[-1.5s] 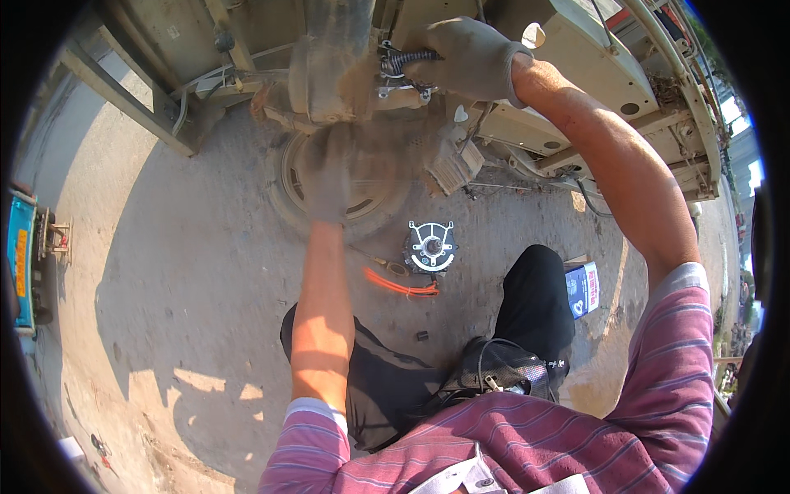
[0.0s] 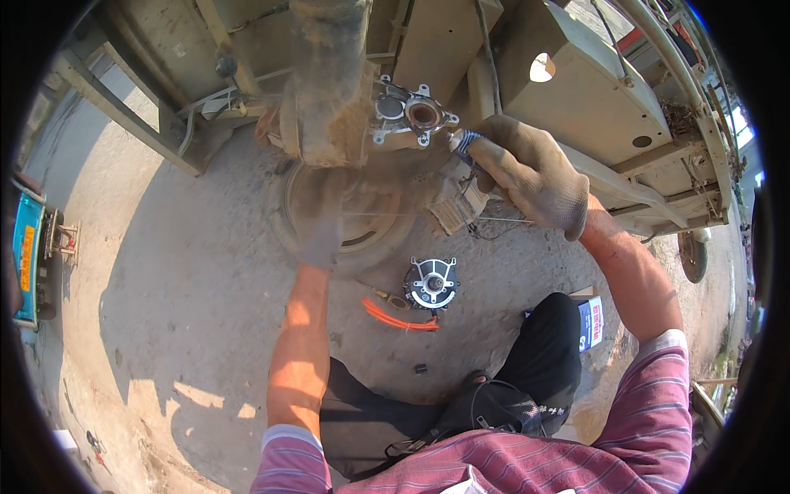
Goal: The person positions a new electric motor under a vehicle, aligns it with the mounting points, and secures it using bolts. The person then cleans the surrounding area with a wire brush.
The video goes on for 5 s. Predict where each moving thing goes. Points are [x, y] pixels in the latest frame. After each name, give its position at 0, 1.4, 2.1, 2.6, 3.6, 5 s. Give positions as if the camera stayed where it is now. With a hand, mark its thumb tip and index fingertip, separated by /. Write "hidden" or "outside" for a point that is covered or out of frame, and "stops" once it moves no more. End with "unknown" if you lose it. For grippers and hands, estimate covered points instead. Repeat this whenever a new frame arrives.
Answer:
blue-and-white striped cleaning brush or rag: [464, 143] [424, 96] [423, 99] [423, 94] [423, 105] [424, 102]
right hand: [473, 149]/[471, 155] [430, 98]/[437, 87] [431, 100]/[440, 91] [430, 96]/[440, 86] [428, 107]/[432, 97] [425, 106]/[428, 92]

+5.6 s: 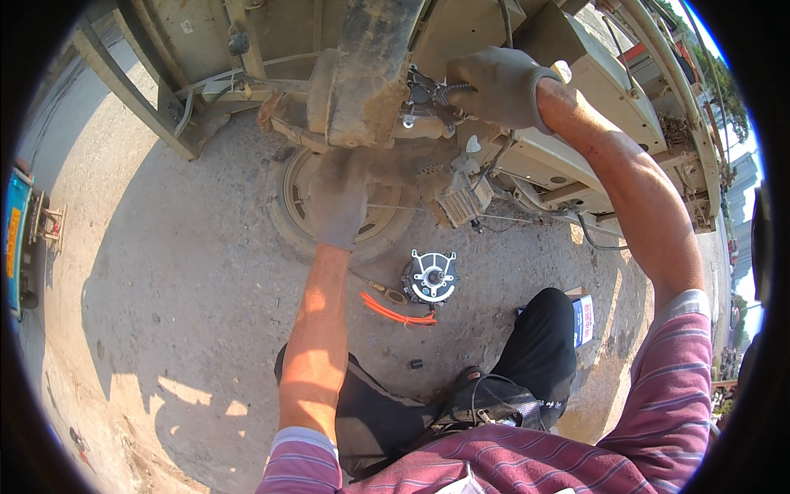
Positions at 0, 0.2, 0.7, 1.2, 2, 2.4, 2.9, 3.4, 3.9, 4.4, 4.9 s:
blue-and-white striped cleaning brush or rag: [452, 93] [452, 92] [450, 90] [446, 86] [440, 84] [435, 83] [426, 82] [415, 82] [411, 87] stops
right hand: [458, 95]/[462, 84] [459, 95]/[463, 83] [457, 92]/[465, 84] [456, 85]/[461, 77] [451, 85]/[452, 76] [446, 84]/[447, 70] [440, 85]/[437, 74] [431, 88]/[430, 79] [433, 86]/[425, 80] [432, 91]/[425, 86] [429, 99]/[423, 86]

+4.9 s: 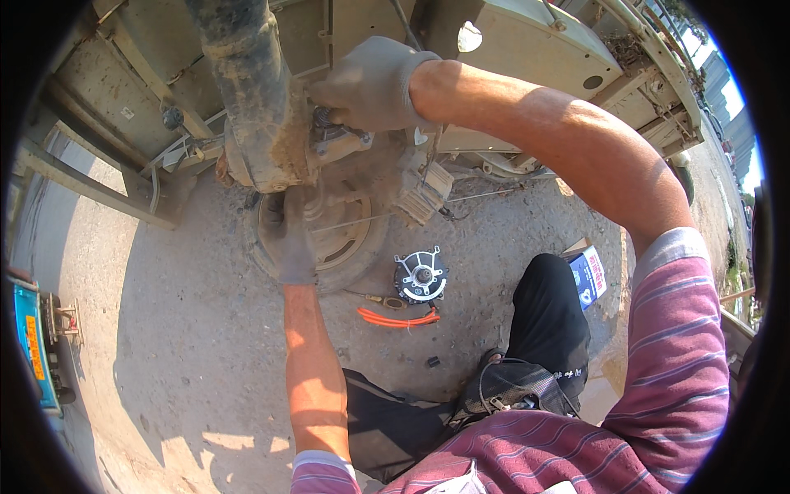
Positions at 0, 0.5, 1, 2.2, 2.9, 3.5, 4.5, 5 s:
blue-and-white striped cleaning brush or rag: [323, 116] [326, 120] [327, 119] [329, 118] [338, 117] [342, 110] [373, 114] [370, 114]
right hand: [342, 115]/[335, 103] [346, 119]/[331, 105] [351, 119]/[342, 105] [351, 119]/[348, 104] [360, 120]/[349, 105] [347, 118]/[344, 100] [377, 118]/[373, 103] [377, 119]/[372, 105]

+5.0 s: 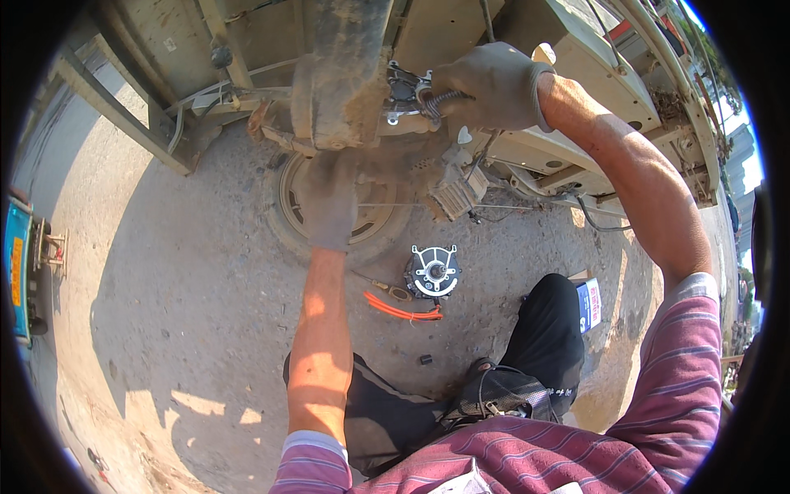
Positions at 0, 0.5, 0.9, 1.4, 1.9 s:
blue-and-white striped cleaning brush or rag: [439, 100] [434, 99] [426, 100] [409, 101] [407, 101]
right hand: [447, 107]/[441, 92] [440, 105]/[436, 90] [432, 106]/[424, 88] [418, 106]/[413, 85] [419, 108]/[410, 87]

